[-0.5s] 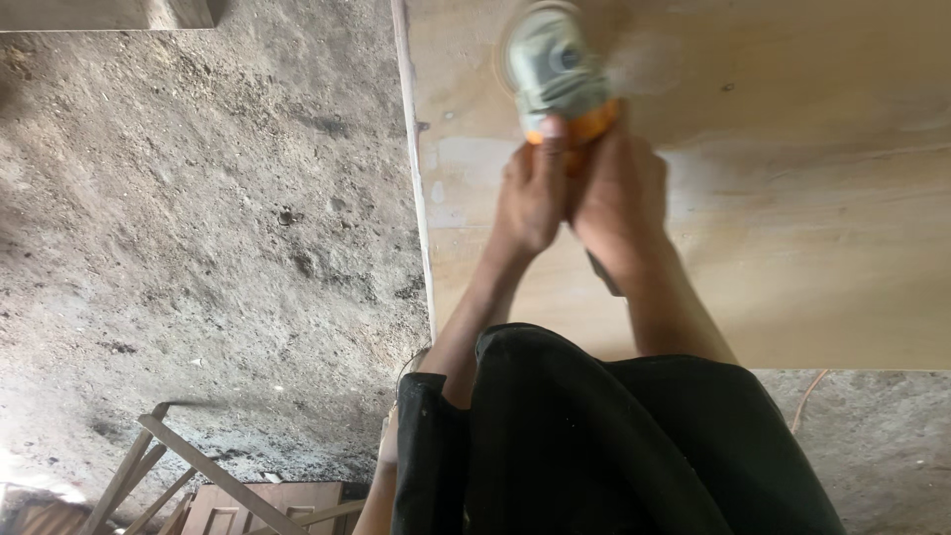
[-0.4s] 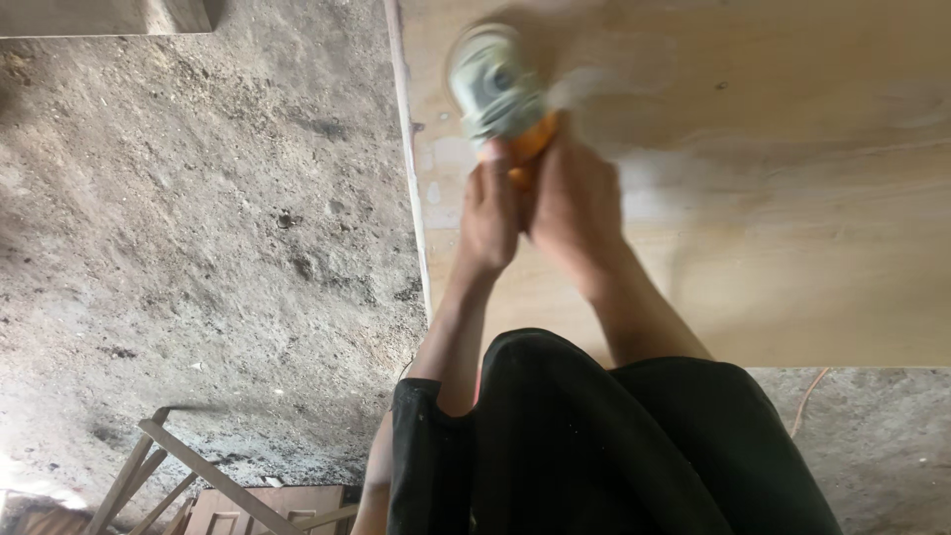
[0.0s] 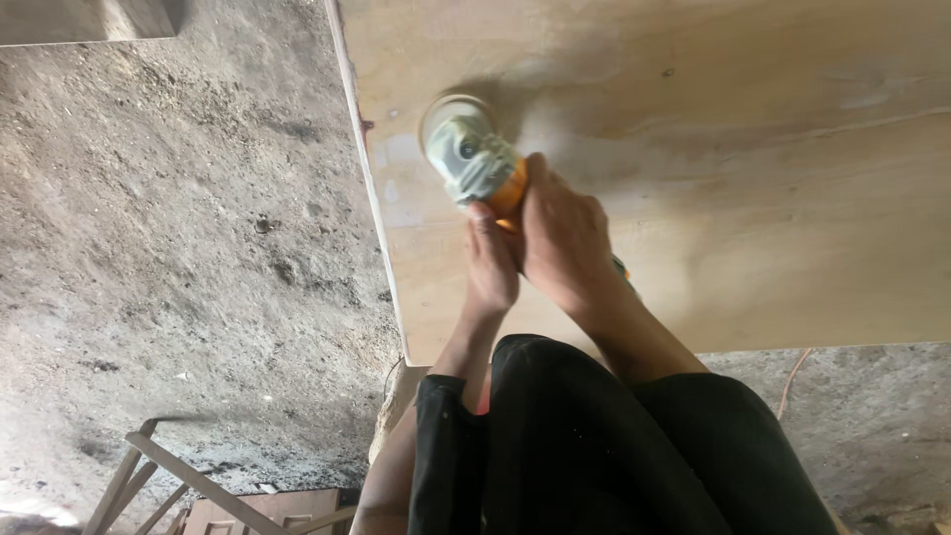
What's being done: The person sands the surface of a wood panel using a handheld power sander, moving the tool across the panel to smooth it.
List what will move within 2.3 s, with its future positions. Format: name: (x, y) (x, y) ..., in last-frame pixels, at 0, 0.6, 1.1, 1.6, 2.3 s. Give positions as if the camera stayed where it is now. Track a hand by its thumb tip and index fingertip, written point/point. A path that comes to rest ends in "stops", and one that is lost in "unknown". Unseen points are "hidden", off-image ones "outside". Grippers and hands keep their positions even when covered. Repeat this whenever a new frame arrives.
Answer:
orange and grey power sander: (487, 174) (685, 165) (829, 147) (618, 137) (479, 197)
left hand: (468, 207)/(512, 189) (678, 188)/(683, 179) (858, 186)/(822, 161) (610, 159)/(614, 170) (468, 218)/(512, 226)
right hand: (486, 208)/(527, 187) (670, 197)/(717, 181) (768, 191)/(839, 158) (583, 183)/(630, 152) (461, 233)/(511, 213)

